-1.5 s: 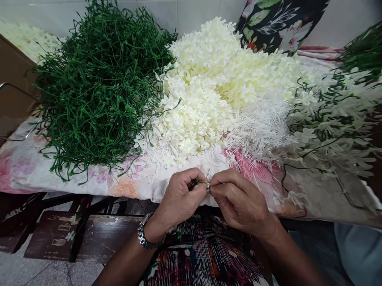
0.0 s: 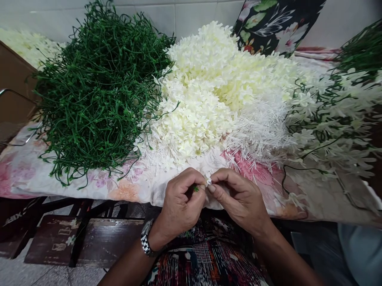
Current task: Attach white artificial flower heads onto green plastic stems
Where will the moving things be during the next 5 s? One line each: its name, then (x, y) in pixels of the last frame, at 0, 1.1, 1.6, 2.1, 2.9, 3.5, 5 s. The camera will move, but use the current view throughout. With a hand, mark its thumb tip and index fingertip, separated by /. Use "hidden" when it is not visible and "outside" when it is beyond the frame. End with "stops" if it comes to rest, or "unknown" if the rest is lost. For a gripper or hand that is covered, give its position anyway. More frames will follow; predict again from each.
green branched plastic stem: (196, 189) (194, 183) (202, 191) (199, 188) (198, 188) (209, 193) (208, 188)
white flower head: (208, 181) (208, 179) (214, 183) (220, 183) (216, 185) (223, 192) (212, 184)
left hand: (200, 185)/(207, 194) (197, 180)/(204, 185) (205, 183)/(215, 188) (207, 184)/(213, 183) (210, 186)/(215, 187) (210, 190)/(224, 194) (209, 184)/(211, 201)
right hand: (210, 185)/(210, 186) (230, 179)/(228, 183) (226, 184)/(216, 188) (231, 185)/(222, 188) (223, 189)/(218, 190) (229, 193)/(227, 195) (219, 184)/(217, 189)

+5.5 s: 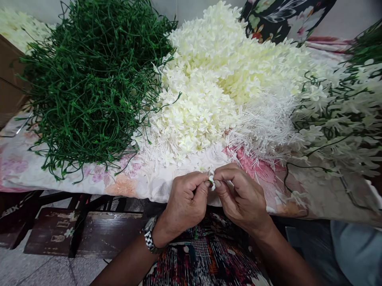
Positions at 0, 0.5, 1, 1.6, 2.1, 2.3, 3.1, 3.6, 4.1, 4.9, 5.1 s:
green branched plastic stem: (207, 183) (206, 183) (208, 182) (207, 181) (205, 182) (205, 182) (204, 181) (194, 207) (197, 194) (200, 196) (176, 179)
white flower head: (212, 180) (209, 181) (213, 180) (211, 179) (209, 181) (209, 180) (208, 180) (200, 177) (185, 171) (183, 187) (162, 177)
left hand: (207, 179)/(206, 198) (206, 181)/(203, 198) (208, 181)/(212, 191) (206, 180)/(211, 195) (204, 180)/(209, 195) (206, 179)/(211, 190) (206, 178)/(210, 190) (204, 178)/(198, 182) (190, 180)/(182, 180) (203, 192)/(197, 205) (195, 178)/(190, 178)
right hand: (217, 179)/(214, 185) (215, 180)/(211, 184) (217, 179)/(215, 184) (217, 179)/(214, 185) (215, 179)/(210, 184) (215, 180)/(211, 182) (215, 178)/(212, 182) (225, 192)/(223, 185) (208, 213)/(199, 216) (209, 191)/(202, 181) (208, 171)/(202, 174)

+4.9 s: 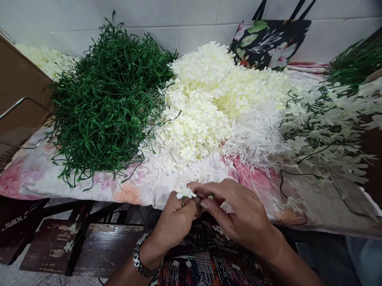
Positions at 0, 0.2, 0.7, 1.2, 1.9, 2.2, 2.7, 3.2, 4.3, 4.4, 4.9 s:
green branched plastic stem: (200, 200) (179, 185) (186, 182) (182, 179) (192, 181) (201, 185) (198, 199) (204, 217) (208, 196) stops
white flower head: (185, 192) (166, 183) (172, 174) (170, 180) (179, 182) (186, 191) (175, 209) (180, 234) (192, 207) (195, 205) (201, 201)
white flower head with stamens: (200, 178) (200, 178) (200, 178) (200, 178) (203, 185) (206, 186) (205, 190) (209, 195) (215, 199) (214, 198) (212, 194)
left hand: (203, 196)/(198, 210) (195, 183)/(191, 184) (209, 185)/(199, 185) (190, 180)/(189, 181) (197, 181)/(199, 183) (198, 186)/(202, 186) (196, 193)/(204, 195) (196, 202)/(212, 205) (199, 198)/(213, 197) (198, 198)/(213, 198) (197, 199)/(208, 207)
right hand: (208, 195)/(201, 186) (207, 178)/(202, 181) (210, 197)/(202, 199) (209, 179)/(216, 184) (217, 190)/(216, 200) (214, 188)/(214, 197) (213, 192)/(208, 198) (213, 199)/(208, 201) (223, 198)/(216, 203) (223, 197)/(216, 202) (219, 195)/(215, 200)

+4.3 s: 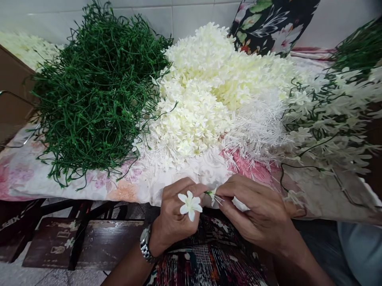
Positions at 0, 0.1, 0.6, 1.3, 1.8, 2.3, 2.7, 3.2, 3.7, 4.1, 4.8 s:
green branched plastic stem: (207, 193) (208, 193) (208, 193) (209, 193) (202, 191) (201, 194) (202, 191) (202, 184) (201, 181) (202, 186) (204, 181)
white flower head: (190, 205) (193, 203) (199, 198) (205, 198) (192, 186) (188, 184) (189, 186) (192, 183) (187, 181) (187, 195) (186, 178)
white flower head with stamens: (214, 196) (213, 195) (211, 191) (212, 194) (210, 191) (209, 194) (210, 191) (207, 187) (206, 186) (209, 188) (212, 182)
left hand: (197, 195)/(212, 193) (197, 195)/(212, 195) (196, 196)/(207, 203) (197, 195)/(207, 205) (202, 189)/(207, 197) (204, 189)/(204, 196) (206, 190)/(208, 196) (203, 187)/(201, 198) (202, 183)/(204, 193) (194, 189)/(206, 192) (203, 179)/(209, 182)
right hand: (222, 194)/(215, 201) (222, 193)/(215, 199) (218, 191)/(214, 196) (216, 191)/(213, 198) (219, 193)/(215, 194) (214, 195)/(210, 198) (215, 190)/(213, 198) (212, 185)/(211, 194) (211, 185)/(209, 188) (216, 184)/(213, 191) (221, 182)/(218, 187)

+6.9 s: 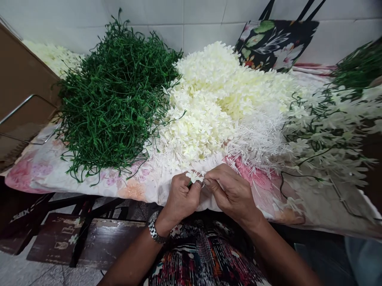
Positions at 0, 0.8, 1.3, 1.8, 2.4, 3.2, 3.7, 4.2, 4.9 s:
green branched plastic stem: (192, 184) (194, 187) (224, 186) hidden hidden hidden hidden hidden hidden
white flower head: (195, 176) (197, 180) (188, 206) hidden hidden hidden hidden hidden hidden
white flower head with stamens: (204, 182) (209, 184) (244, 185) hidden hidden hidden hidden hidden hidden
green sprig with white flowers: (282, 176) (282, 176) (282, 176) (282, 176) (286, 174) outside outside outside hidden
left hand: (201, 181)/(199, 194) (204, 183)/(206, 191) (213, 194)/(216, 173) (209, 189)/(218, 182) (209, 190)/(219, 187) (210, 189)/(221, 190) (211, 191)/(223, 191) (211, 192)/(223, 191) (127, 150)/(129, 132)
right hand: (209, 178)/(205, 184) (213, 179)/(210, 186) (250, 186)/(250, 191) unknown

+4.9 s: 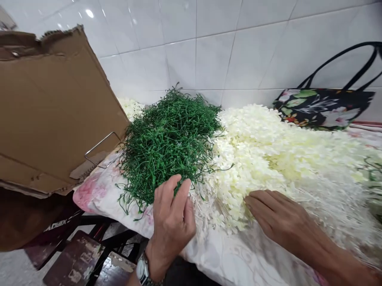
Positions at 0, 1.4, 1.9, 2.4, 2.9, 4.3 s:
white flower head: hidden hidden (282, 264) (264, 254) (265, 253) (314, 282)
thin white stamen piece: hidden hidden hidden hidden (311, 241) (321, 270)
left hand: (185, 196)/(190, 181) (227, 249)/(247, 245) (286, 263)/(289, 269) (265, 251)/(265, 251) (265, 250)/(266, 254) (301, 273)/outside
right hand: (255, 205)/(249, 208) (281, 200)/(275, 201) (307, 285)/(286, 279) (332, 256)/(327, 261) (324, 247)/(315, 250) (332, 280)/(320, 270)

